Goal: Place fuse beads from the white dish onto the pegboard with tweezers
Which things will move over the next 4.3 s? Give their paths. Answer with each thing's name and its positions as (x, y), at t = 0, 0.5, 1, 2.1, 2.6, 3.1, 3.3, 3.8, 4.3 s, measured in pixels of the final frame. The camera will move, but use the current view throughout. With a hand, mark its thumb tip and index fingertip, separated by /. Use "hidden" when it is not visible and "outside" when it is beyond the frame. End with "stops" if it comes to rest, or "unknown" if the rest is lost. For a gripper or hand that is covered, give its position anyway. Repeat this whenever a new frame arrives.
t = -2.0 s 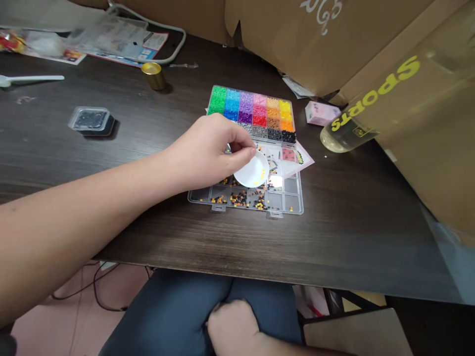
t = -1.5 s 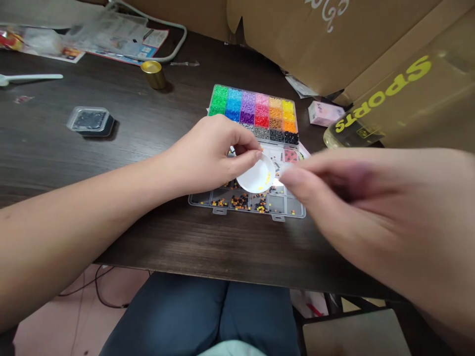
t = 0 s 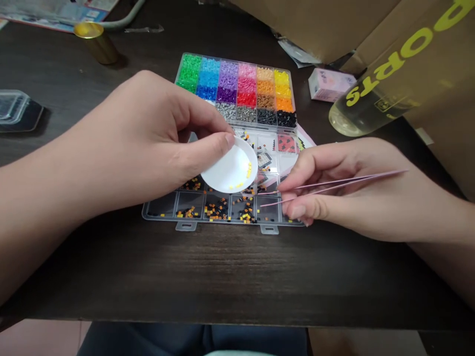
small white round dish: (229, 164) (245, 181) (246, 179) (223, 103) (222, 65) (227, 117) (229, 136) (235, 158) hidden
pink tweezers: (334, 186) (394, 215) (377, 220) hidden (100, 257) (87, 263) hidden (385, 138) (337, 188)
yellow fuse bead: hidden hidden hidden (12, 267) (12, 267) outside (139, 167) hidden hidden
left hand: (228, 136)/(230, 161) (248, 150)/(235, 155) (251, 152)/(236, 145) (210, 84)/(221, 106) (176, 33)/(203, 75) unknown
right hand: (272, 227)/(286, 202) (299, 239)/(321, 232) (296, 226)/(312, 234) unknown

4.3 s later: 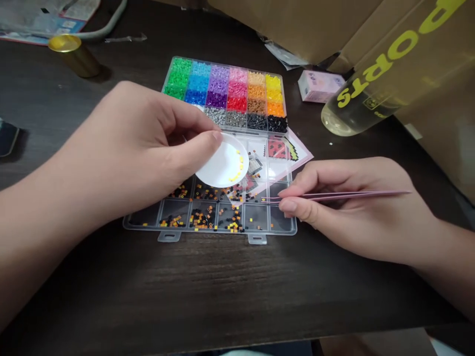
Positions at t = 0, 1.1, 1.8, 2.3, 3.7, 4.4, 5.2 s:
small white round dish: hidden (230, 172) (228, 167) (233, 168) (233, 167) (235, 168) (208, 134)
pink tweezers: (338, 196) (325, 221) (312, 211) (313, 209) (303, 224) (303, 220) (217, 207)
right hand: (268, 204)/(287, 216) (257, 232)/(279, 239) (242, 221)/(264, 228) (246, 213)/(267, 227) (240, 226)/(259, 245) (239, 222)/(256, 243) (112, 262)/(196, 255)

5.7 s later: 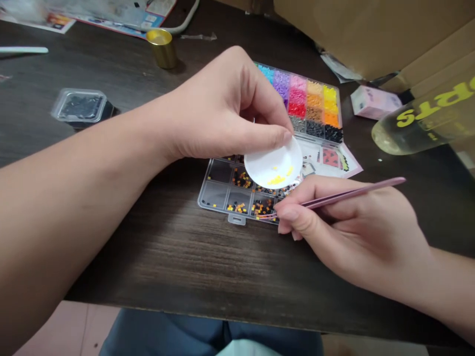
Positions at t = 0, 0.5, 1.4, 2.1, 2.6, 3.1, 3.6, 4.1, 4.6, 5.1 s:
pink tweezers: (332, 199) (327, 201) (327, 202) (324, 198) (320, 207) (321, 202) (400, 170) (317, 200) (318, 201) (422, 140)
left hand: (286, 142)/(290, 150) (287, 142)/(285, 149) (284, 142)/(285, 149) (282, 140)/(281, 150) (281, 140)/(280, 151) (279, 138)/(279, 149) (282, 144)/(285, 155) (282, 138)/(282, 148) (280, 139)/(279, 150) (281, 143)/(282, 155)
right hand: (267, 202)/(292, 242) (269, 203)/(285, 237) (271, 203)/(283, 232) (267, 199)/(290, 241) (269, 200)/(275, 229) (271, 197)/(282, 233) (307, 160)/(303, 186) (266, 195)/(270, 221) (268, 197)/(271, 221) (321, 145)/(315, 176)

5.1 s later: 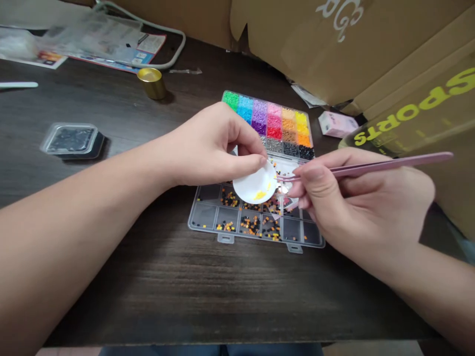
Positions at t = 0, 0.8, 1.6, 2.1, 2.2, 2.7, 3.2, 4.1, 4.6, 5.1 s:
small white round dish: (255, 180) (251, 168) (252, 169) (242, 156) (245, 160) (248, 164) (246, 166) stops
pink tweezers: (362, 168) (319, 182) (366, 171) (311, 183) (308, 183) (298, 182) (338, 170) (317, 165) (307, 164) (325, 162)
left hand: (262, 166)/(264, 176) (264, 150)/(260, 156) (262, 150)/(261, 156) (249, 141)/(250, 147) (250, 144)/(251, 150) (253, 145)/(253, 151) (256, 149)/(256, 156) (259, 154)/(255, 163) (258, 155)/(254, 163) (255, 153)/(253, 162)
right hand: (293, 169)/(291, 195) (275, 183)/(288, 212) (291, 170)/(293, 191) (260, 187)/(273, 213) (259, 188)/(280, 220) (254, 186)/(276, 220) (268, 170)/(273, 192) (268, 167)/(285, 200) (264, 167)/(276, 192) (273, 162)/(287, 195)

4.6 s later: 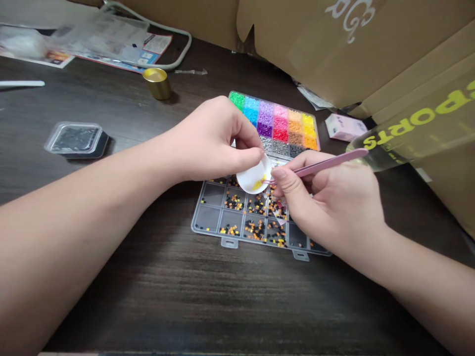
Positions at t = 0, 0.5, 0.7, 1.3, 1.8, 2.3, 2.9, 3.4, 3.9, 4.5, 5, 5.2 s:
pink tweezers: (315, 168) (335, 167) (338, 170) (320, 185) (304, 188) (354, 171) (295, 188) (295, 189) (349, 201) (296, 196) (290, 190) (289, 190)
left hand: (263, 158)/(259, 166) (261, 156)/(257, 164) (258, 157)/(258, 163) (254, 155)/(259, 159) (257, 157)/(257, 163) (259, 157)/(259, 162) (255, 151)/(258, 159) stops
right hand: (270, 170)/(282, 196) (280, 165)/(293, 199) (280, 173)/(290, 206) (265, 188)/(279, 218) (255, 193)/(276, 224) (275, 170)/(286, 205) (246, 193)/(265, 224) (247, 192)/(265, 224) (266, 191)/(270, 214) (245, 198)/(261, 234) (246, 193)/(261, 230) (245, 193)/(261, 229)

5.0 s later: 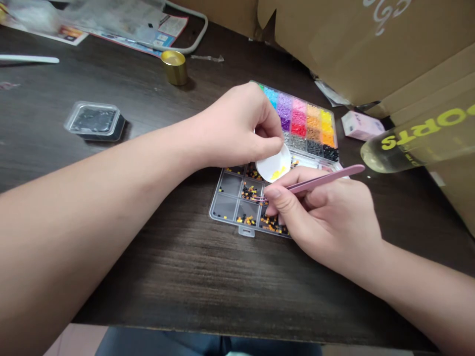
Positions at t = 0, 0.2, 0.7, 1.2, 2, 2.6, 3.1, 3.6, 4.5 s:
pink tweezers: (310, 184) (309, 184) (377, 181) (299, 208) (297, 208) (301, 212) (322, 199) (381, 163) (210, 228)
left hand: (269, 145)/(276, 158) (271, 146)/(276, 158) (273, 148)/(278, 159) (278, 147)/(276, 156) (279, 150)/(276, 157) (276, 149)/(275, 156) (274, 148)/(274, 158) (270, 151)/(276, 161) unknown
right hand: (263, 185)/(278, 222) (262, 185)/(277, 221) (293, 171)/(290, 198) (250, 203)/(263, 237) (248, 205)/(257, 232) (250, 207)/(257, 232) (259, 194)/(275, 235) (306, 154)/(310, 200) (218, 217)/(221, 231)

